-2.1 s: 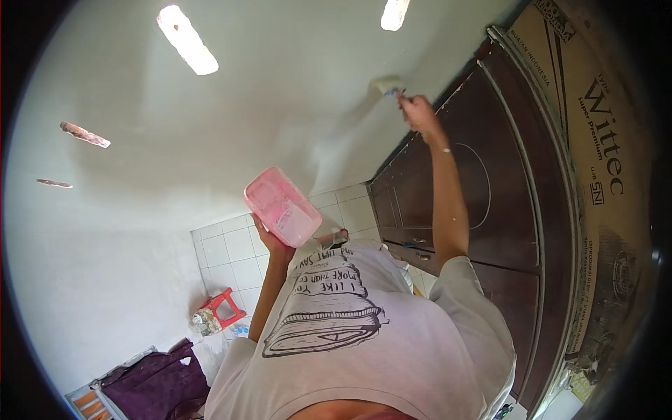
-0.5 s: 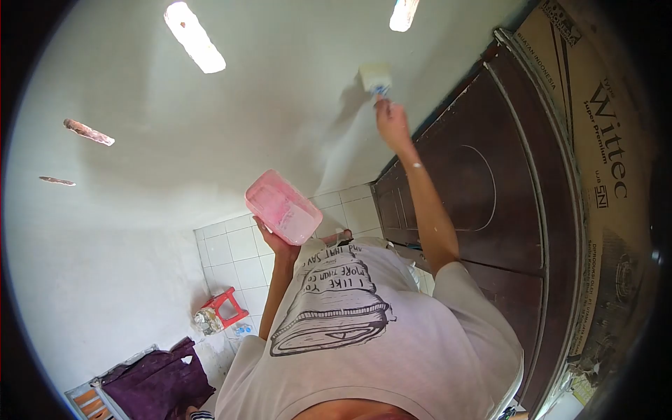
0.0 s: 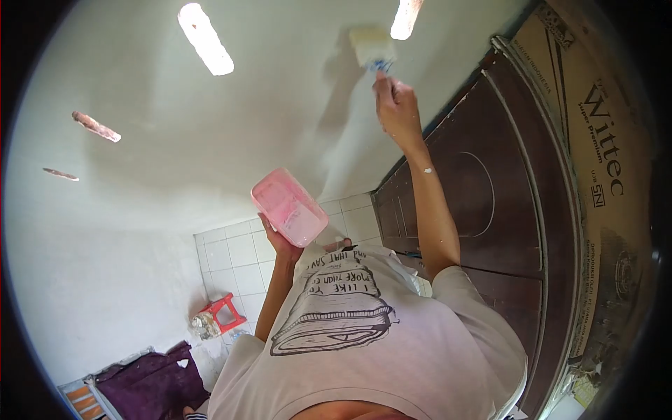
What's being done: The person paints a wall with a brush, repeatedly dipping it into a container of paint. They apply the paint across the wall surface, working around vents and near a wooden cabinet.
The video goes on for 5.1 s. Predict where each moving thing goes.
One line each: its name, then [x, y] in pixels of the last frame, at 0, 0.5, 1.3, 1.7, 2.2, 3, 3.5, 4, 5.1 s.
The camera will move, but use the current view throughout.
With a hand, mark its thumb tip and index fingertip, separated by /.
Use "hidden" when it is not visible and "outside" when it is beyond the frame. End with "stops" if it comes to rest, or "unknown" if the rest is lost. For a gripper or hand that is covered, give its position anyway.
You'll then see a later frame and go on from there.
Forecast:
pink plastic paint container: [289, 208] [254, 193] [282, 234] [287, 239] [264, 232] [261, 240] [258, 246] [260, 241] [261, 220]
blue-handled paintbrush: [379, 65] [366, 147] [297, 259] [296, 268] [288, 262] [277, 272] [273, 277] [281, 277] [431, 142]
left hand: [259, 214]/[279, 197] [249, 190]/[275, 171] [248, 241]/[277, 220] [251, 250]/[277, 230] [231, 247]/[257, 221] [229, 257]/[250, 230] [224, 264]/[244, 234] [227, 251]/[247, 226] [240, 224]/[265, 207]
right hand: [374, 80]/[373, 106] [367, 156]/[355, 176] [311, 269]/[311, 256] [310, 273]/[311, 259] [303, 274]/[304, 260] [289, 279]/[292, 273] [284, 286]/[289, 279] [292, 287]/[291, 278] [432, 150]/[437, 138]

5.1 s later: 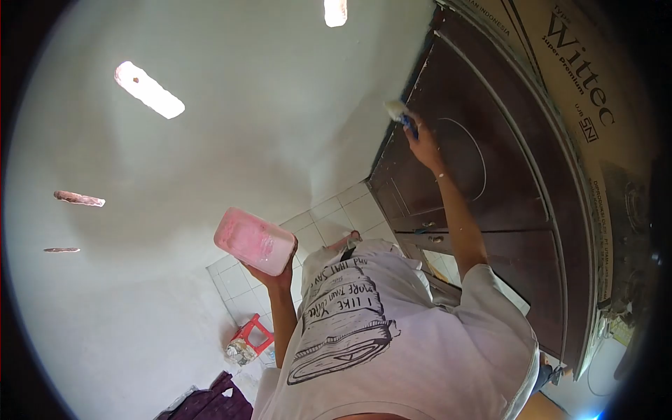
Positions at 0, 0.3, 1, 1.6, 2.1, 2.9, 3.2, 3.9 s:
pink plastic paint container: [255, 241] [265, 239] [269, 236] [278, 237] [285, 233] [280, 233] [278, 234] [272, 238]
blue-handled paintbrush: [403, 118] [399, 76] [391, 90] [391, 90] [407, 53] [384, 92] [395, 51] [383, 75]
left hand: [237, 251]/[256, 229] [248, 250]/[264, 229] [249, 248]/[263, 225] [258, 249]/[271, 228] [262, 245]/[278, 223] [257, 247]/[273, 222] [257, 247]/[274, 224] [251, 251]/[264, 227]
right hand: [406, 126]/[408, 113] [403, 87]/[403, 76] [395, 99]/[393, 89] [393, 99]/[393, 89] [412, 66]/[412, 55] [390, 97]/[389, 87] [402, 64]/[399, 50] [386, 88]/[386, 74]

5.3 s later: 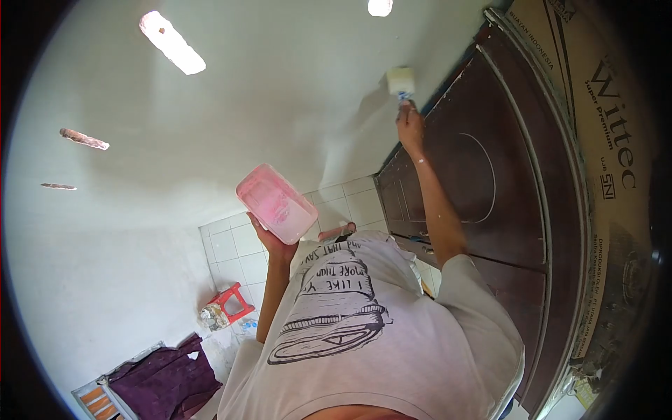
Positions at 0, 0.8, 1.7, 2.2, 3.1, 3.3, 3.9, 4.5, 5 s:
pink plastic paint container: [276, 204] [274, 200] [282, 185] [289, 177] [269, 197] [268, 197] [279, 179] [274, 171] [266, 190]
blue-handled paintbrush: [403, 94] [390, 108] [431, 93] [421, 116] [458, 79] [467, 57] [457, 50] [344, 150] [289, 217]
left hand: [248, 212]/[268, 192] [248, 210]/[266, 191] [254, 190]/[274, 171] [265, 182]/[285, 165] [242, 205]/[260, 185] [241, 207]/[259, 186] [250, 182]/[266, 166] [265, 173]/[291, 156] [232, 205]/[260, 179]
right hand: [403, 102]/[400, 108] [389, 114]/[390, 121] [431, 93]/[430, 105] [423, 107]/[425, 123] [459, 88]/[453, 90] [465, 69]/[464, 62] [459, 63]/[462, 49] [355, 165]/[353, 144] [308, 226]/[297, 212]

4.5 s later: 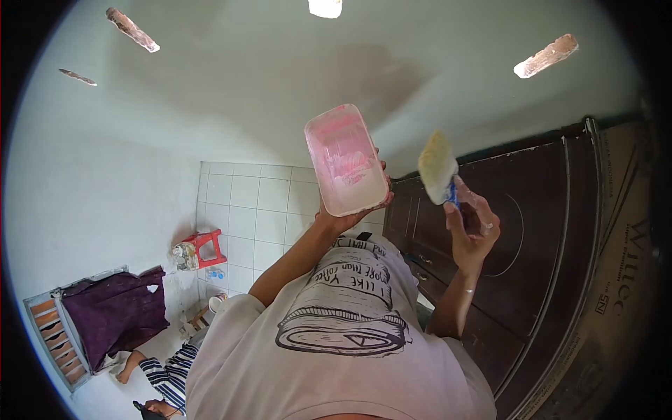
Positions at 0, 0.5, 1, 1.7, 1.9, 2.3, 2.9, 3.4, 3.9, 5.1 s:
pink plastic paint container: [346, 160] [328, 174] [327, 190] [309, 202] [308, 203] [306, 205] [298, 201] [297, 177] [310, 175] [328, 191]
blue-handled paintbrush: [447, 186] [363, 223] [338, 228] [328, 246] [315, 250] [306, 242] [300, 241] [331, 217] [421, 195] [541, 151]
left hand: [335, 157]/[372, 153] [284, 175]/[324, 158] [280, 193]/[314, 174] [266, 198]/[300, 181] unknown
right hand: [450, 204]/[460, 187] [381, 242]/[375, 222] [352, 244]/[350, 229] [342, 260]/[346, 248] [331, 270]/[331, 251] [324, 259]/[322, 245] [317, 257]/[314, 242] [349, 233]/[347, 225] [422, 213]/[415, 205] [535, 165]/[543, 154]

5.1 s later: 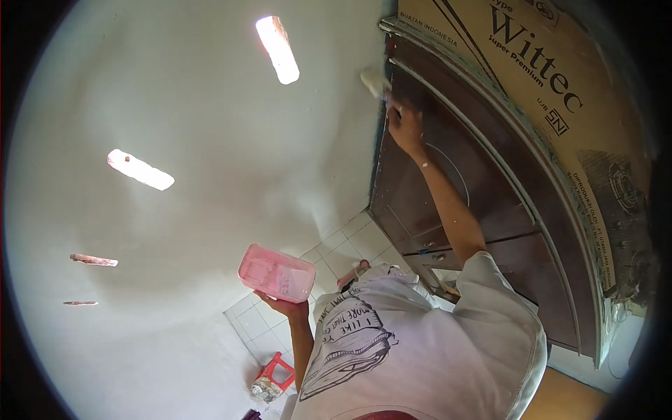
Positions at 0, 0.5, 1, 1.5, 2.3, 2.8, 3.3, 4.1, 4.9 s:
pink plastic paint container: [276, 273] [286, 268] [291, 268] [289, 268] [281, 268] [285, 267] [287, 275] hidden [288, 264]
blue-handled paintbrush: [383, 92] [380, 134] [377, 108] [391, 78] [379, 78] [371, 100] [369, 158] [368, 135] [371, 102]
left hand: [254, 291]/[261, 265] [261, 286]/[270, 260] [267, 283]/[275, 260] [264, 283]/[273, 259] [259, 284]/[265, 261] [262, 282]/[270, 259] [263, 290]/[272, 267] unknown
right hand: [390, 107]/[387, 92] [387, 137]/[381, 126] [378, 116]/[378, 105] [389, 91]/[388, 79] [377, 92]/[381, 76] [376, 125]/[368, 106] [376, 161]/[369, 150] [374, 144]/[370, 135] [377, 111]/[376, 104]

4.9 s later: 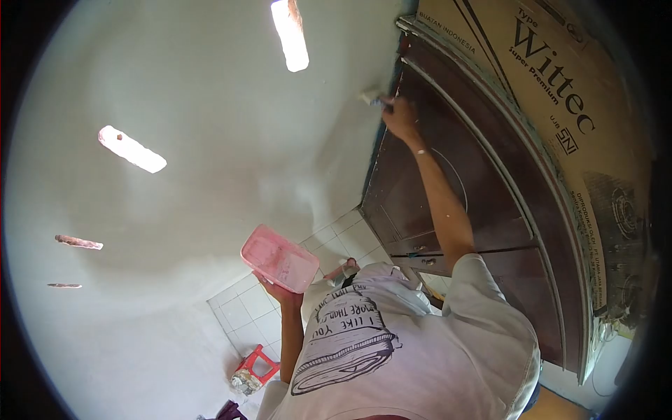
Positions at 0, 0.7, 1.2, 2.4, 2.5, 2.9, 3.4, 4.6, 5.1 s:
pink plastic paint container: [279, 258] [275, 254] [282, 251] [280, 259] [278, 261] [277, 258] [282, 261] [244, 288] [249, 289]
blue-handled paintbrush: [378, 100] [388, 112] [388, 79] [387, 17] [371, 25] [365, 122] [353, 147] [278, 130] [219, 74]
left hand: [254, 271]/[266, 248] [250, 266]/[263, 243] [256, 265]/[269, 241] [254, 272]/[264, 248] [254, 274]/[265, 250] [251, 274]/[263, 249] [257, 277]/[267, 252] [221, 302]/[230, 280] [225, 303]/[234, 280]
right hand: [383, 109]/[383, 102] [395, 120]/[390, 110] [387, 89]/[388, 73] [393, 36]/[389, 14] [378, 47]/[375, 20] [373, 132]/[373, 123] [358, 146]/[353, 133] [285, 147]/[279, 129] [230, 86]/[224, 64]

